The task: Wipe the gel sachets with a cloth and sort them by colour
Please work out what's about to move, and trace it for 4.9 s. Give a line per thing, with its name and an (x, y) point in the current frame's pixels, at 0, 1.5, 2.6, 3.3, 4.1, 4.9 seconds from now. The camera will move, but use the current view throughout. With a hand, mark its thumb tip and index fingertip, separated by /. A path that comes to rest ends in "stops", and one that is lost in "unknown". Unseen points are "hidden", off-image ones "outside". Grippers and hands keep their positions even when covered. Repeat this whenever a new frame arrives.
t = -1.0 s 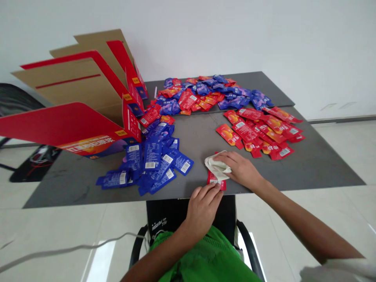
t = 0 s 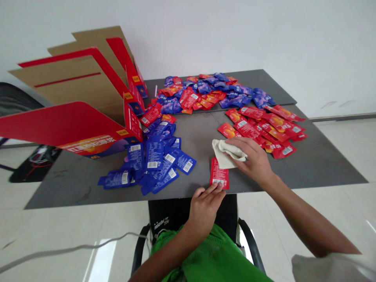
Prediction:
white cloth: (227, 153) (233, 146) (259, 180) stops
red gel sachet: (220, 174) (220, 174) (224, 175) (275, 121) (262, 127) (260, 127)
left hand: (220, 196)/(225, 194) (224, 195)/(227, 192) (224, 164)/(219, 169) (262, 113)/(259, 122) (251, 125)/(249, 135) (264, 142)/(257, 145)
right hand: (228, 155)/(224, 141) (232, 147)/(231, 135) (257, 176)/(259, 168) (258, 178)/(258, 170) stops

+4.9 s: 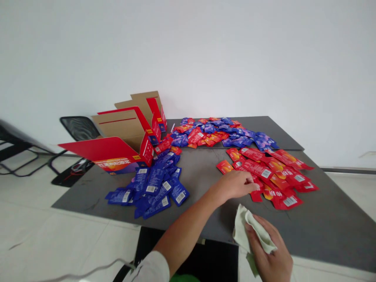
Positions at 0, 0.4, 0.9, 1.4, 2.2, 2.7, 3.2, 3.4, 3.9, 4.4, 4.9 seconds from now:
white cloth: (251, 233) (249, 233) (249, 231) (249, 229) (252, 228) (251, 228) (250, 219) (236, 208) (205, 189) (204, 204) (203, 209)
red gel sachet: (197, 137) (198, 137) (199, 137) (202, 135) (211, 206) (205, 205) (203, 200) stops
left hand: (256, 185)/(251, 188) (211, 139)/(211, 136) (202, 137)/(199, 134) (203, 133)/(201, 131) (218, 209)/(207, 182) (211, 235)/(210, 205) (207, 247)/(213, 235) (207, 245)/(214, 235) (205, 242)/(214, 234) stops

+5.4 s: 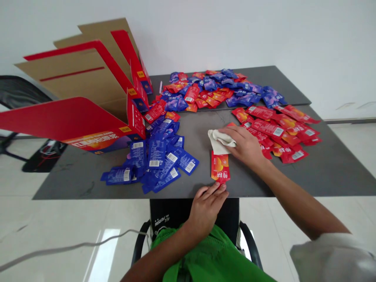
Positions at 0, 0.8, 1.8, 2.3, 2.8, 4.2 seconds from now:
white cloth: (221, 141) (225, 158) (242, 135) (246, 134) (245, 135) (208, 179)
left hand: (223, 198)/(228, 193) (223, 198)/(228, 194) (232, 178)/(226, 160) (230, 174)/(221, 156) (211, 170)/(207, 153) (209, 198)/(218, 194)
right hand: (222, 144)/(218, 132) (227, 160)/(220, 147) (239, 135)/(241, 124) (243, 130)/(246, 121) (242, 132)/(243, 122) (213, 178)/(204, 169)

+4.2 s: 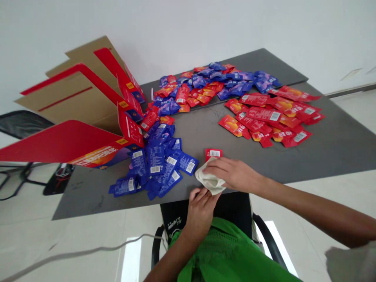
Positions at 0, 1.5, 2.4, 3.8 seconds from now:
white cloth: (210, 177) (210, 151) (215, 134) (239, 125)
red gel sachet: (214, 160) (214, 160) (214, 160) (206, 168)
left hand: (214, 197)/(223, 191) (214, 196)/(223, 192) (219, 195)/(224, 191) (205, 167)/(209, 176)
right hand: (215, 176)/(205, 168) (213, 151)/(205, 145) (217, 133)/(212, 122) (234, 121)/(234, 112)

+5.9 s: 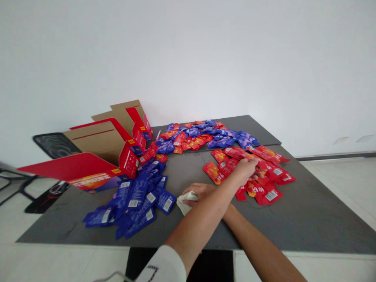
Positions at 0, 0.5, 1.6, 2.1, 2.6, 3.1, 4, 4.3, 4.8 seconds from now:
white cloth: (187, 202) (187, 205) (185, 202) (189, 207) (189, 206) (190, 203) (203, 185) (206, 183) (211, 176)
blue gel sachet: hidden hidden hidden hidden hidden (190, 128) (174, 221) (174, 222) (173, 217)
left hand: (257, 161)/(260, 165) (260, 171)/(249, 159) (250, 150)/(251, 160) (198, 137)/(197, 134) (200, 134)/(194, 133) (196, 127)/(192, 126) (194, 229)/(183, 197) (192, 232)/(182, 202) (192, 226)/(183, 202)
right hand: (186, 202)/(183, 195) (186, 203)/(183, 196) (185, 203)/(183, 197) (185, 203)/(183, 196) (186, 204)/(184, 196) (187, 198)/(185, 192) (198, 181)/(198, 175) (199, 178)/(201, 172) (206, 172)/(209, 165)

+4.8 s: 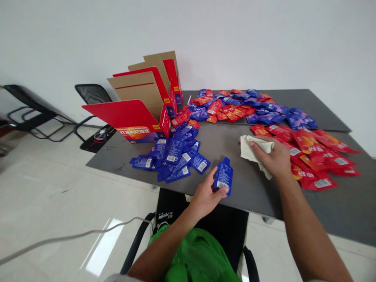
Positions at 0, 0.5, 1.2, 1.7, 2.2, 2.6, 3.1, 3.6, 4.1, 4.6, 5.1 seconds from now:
white cloth: (255, 150) (249, 153) (229, 173) (223, 185) (230, 168) (231, 156) (229, 169) (223, 185) (234, 168) (235, 151) (227, 169)
left hand: (228, 189)/(218, 167) (230, 202)/(230, 188) (228, 207)/(230, 197) (227, 205)/(226, 203) (228, 205)/(230, 198) (227, 205)/(230, 197) (227, 206)/(231, 198) (227, 206)/(227, 203) (227, 206)/(230, 198) stops
right hand: (251, 144)/(253, 139) (246, 147)/(248, 141) (230, 175)/(223, 166) (228, 186)/(221, 176) (233, 170)/(227, 158) (233, 159)/(228, 151) (232, 173)/(224, 163) (229, 188)/(219, 177) (237, 170)/(230, 156) (237, 155)/(233, 145) (230, 172)/(223, 162)

